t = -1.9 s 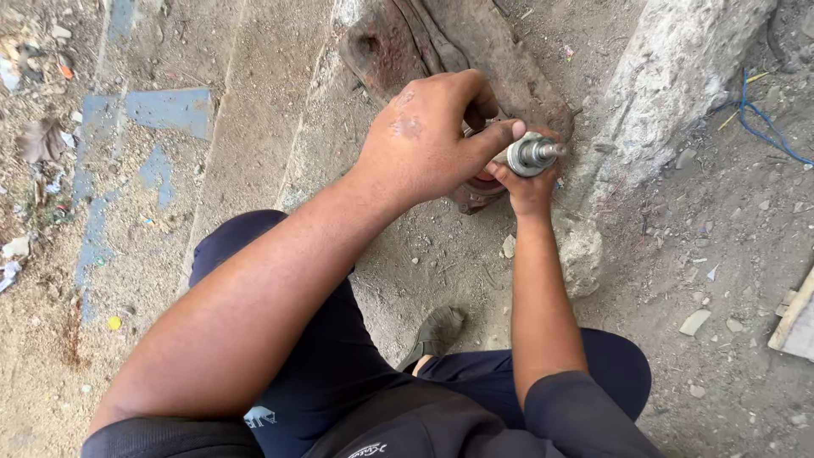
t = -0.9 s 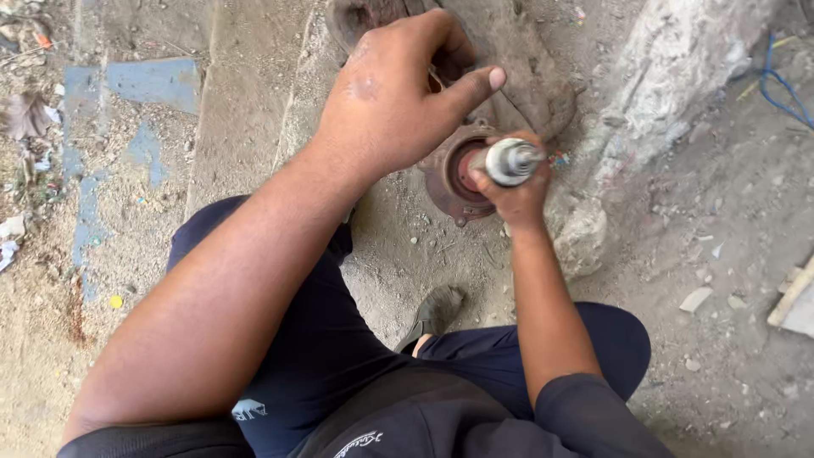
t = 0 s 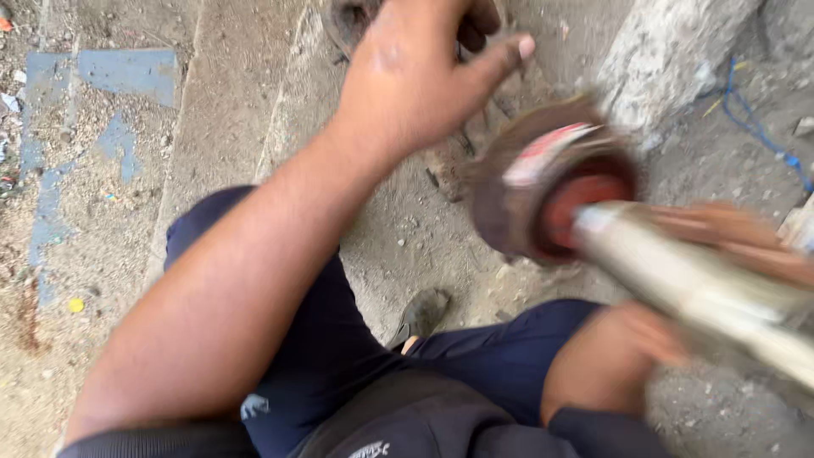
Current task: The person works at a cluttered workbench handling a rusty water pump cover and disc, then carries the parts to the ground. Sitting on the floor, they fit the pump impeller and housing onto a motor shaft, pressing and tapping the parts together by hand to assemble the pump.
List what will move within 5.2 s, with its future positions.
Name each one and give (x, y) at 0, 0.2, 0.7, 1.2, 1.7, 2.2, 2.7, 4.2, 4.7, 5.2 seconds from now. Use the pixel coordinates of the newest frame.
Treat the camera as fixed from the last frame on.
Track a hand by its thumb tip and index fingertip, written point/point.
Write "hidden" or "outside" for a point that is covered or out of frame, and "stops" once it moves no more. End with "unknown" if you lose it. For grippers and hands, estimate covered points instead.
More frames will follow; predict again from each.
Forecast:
motor rotor shaft with rusty red pump cover: (623, 232) (482, 190) (487, 167) (666, 217) (462, 177) (463, 181) (472, 173) (506, 155) (533, 139) (536, 124)
left hand: (524, 47)/(478, 30) (547, 43)/(496, 22) (509, 103)/(469, 85) unknown
right hand: (601, 267)/(679, 237) (464, 191)/(496, 155) (474, 179)/(506, 144) (669, 247)/(738, 194) (454, 195)/(482, 156) (453, 204)/(475, 158) (463, 196)/(494, 146) (497, 162)/(508, 125) (534, 123)/(537, 92) (557, 78)/(532, 66)

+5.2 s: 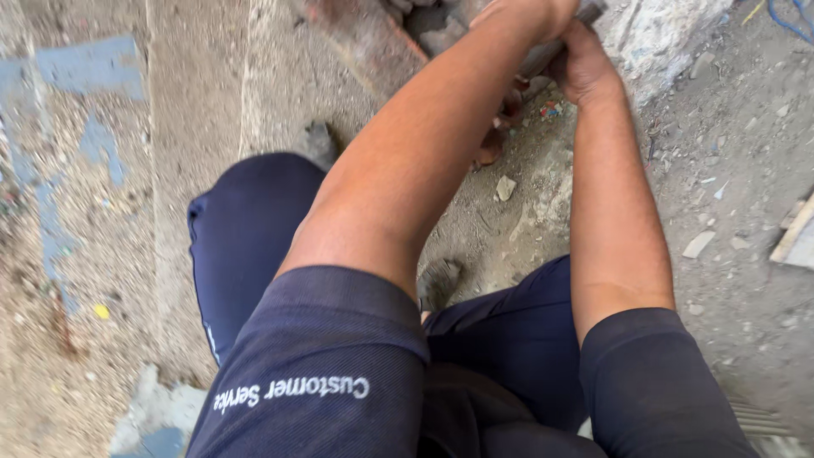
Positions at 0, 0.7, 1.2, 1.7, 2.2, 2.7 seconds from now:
motor rotor shaft with rusty red pump cover: (537, 64) (488, 83) (461, 114) (463, 112) (469, 123) (608, 173)
left hand: outside outside/(538, 15) (471, 54)/(444, 71) (446, 94)/(434, 48) (420, 126)/(381, 114) (391, 112)/(358, 101)
right hand: (556, 2)/outside (502, 34)/(502, 16) (456, 111)/(476, 53) (463, 94)/(473, 13) (483, 120)/(484, 82) (671, 249)/(647, 166)

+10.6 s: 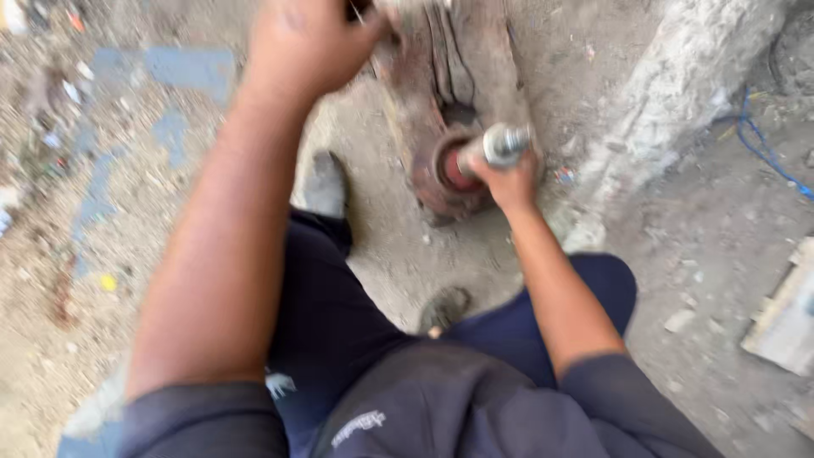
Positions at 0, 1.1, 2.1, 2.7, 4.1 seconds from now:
motor rotor shaft with rusty red pump cover: (473, 160) (459, 194) (471, 183) (468, 186) (502, 145)
right hand: (457, 161)/(486, 130) (456, 217)/(476, 174) (472, 198)/(472, 157) (464, 192)/(475, 156) (531, 115)/(529, 101)

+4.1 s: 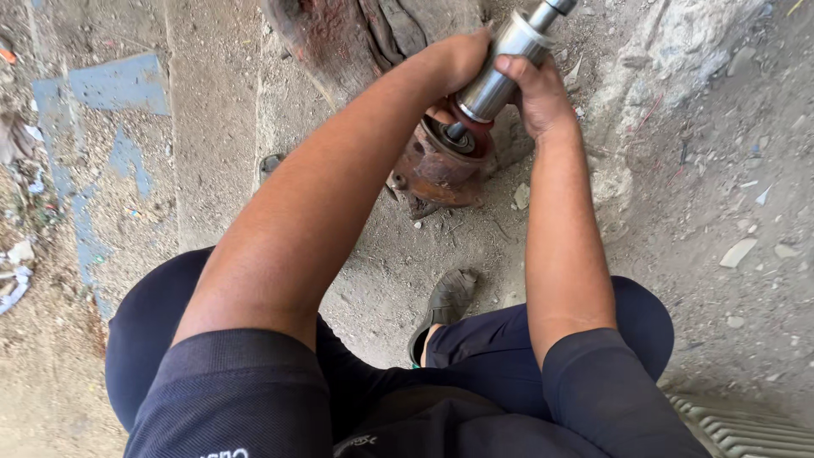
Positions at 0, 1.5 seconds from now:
motor rotor shaft with rusty red pump cover: (477, 104) (377, 198)
left hand: (489, 27)/(491, 83) (397, 137)/(384, 143)
right hand: (502, 62)/(502, 35) (411, 329)/(452, 271)

